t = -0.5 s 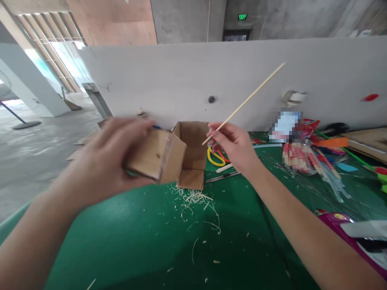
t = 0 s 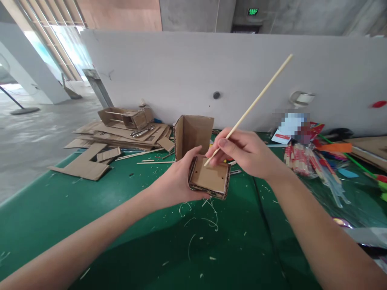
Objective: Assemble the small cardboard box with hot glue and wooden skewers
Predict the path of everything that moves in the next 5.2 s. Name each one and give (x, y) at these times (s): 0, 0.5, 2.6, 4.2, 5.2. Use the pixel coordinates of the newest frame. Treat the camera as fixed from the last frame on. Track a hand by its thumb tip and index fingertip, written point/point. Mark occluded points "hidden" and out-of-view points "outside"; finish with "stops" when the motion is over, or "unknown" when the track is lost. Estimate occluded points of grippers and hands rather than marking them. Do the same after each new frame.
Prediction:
small cardboard box with holes: (209, 176) (203, 171) (190, 174) (196, 172) (205, 169)
long wooden skewer: (249, 110) (246, 114) (218, 165) (219, 167) (214, 163)
left hand: (208, 195)/(205, 151) (209, 186)/(201, 149) (205, 173)/(196, 157) (197, 169)/(193, 168) (198, 184)/(199, 189)
right hand: (219, 139)/(217, 150) (209, 147)/(208, 153) (198, 154)/(192, 155) (200, 154)/(193, 159) (222, 128)/(223, 121)

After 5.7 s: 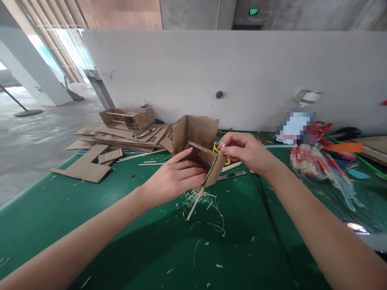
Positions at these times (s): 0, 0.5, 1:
long wooden skewer: (206, 182) (204, 179) (210, 168)
right hand: (219, 148)/(221, 151) (218, 143)/(223, 151) (225, 127)/(222, 139)

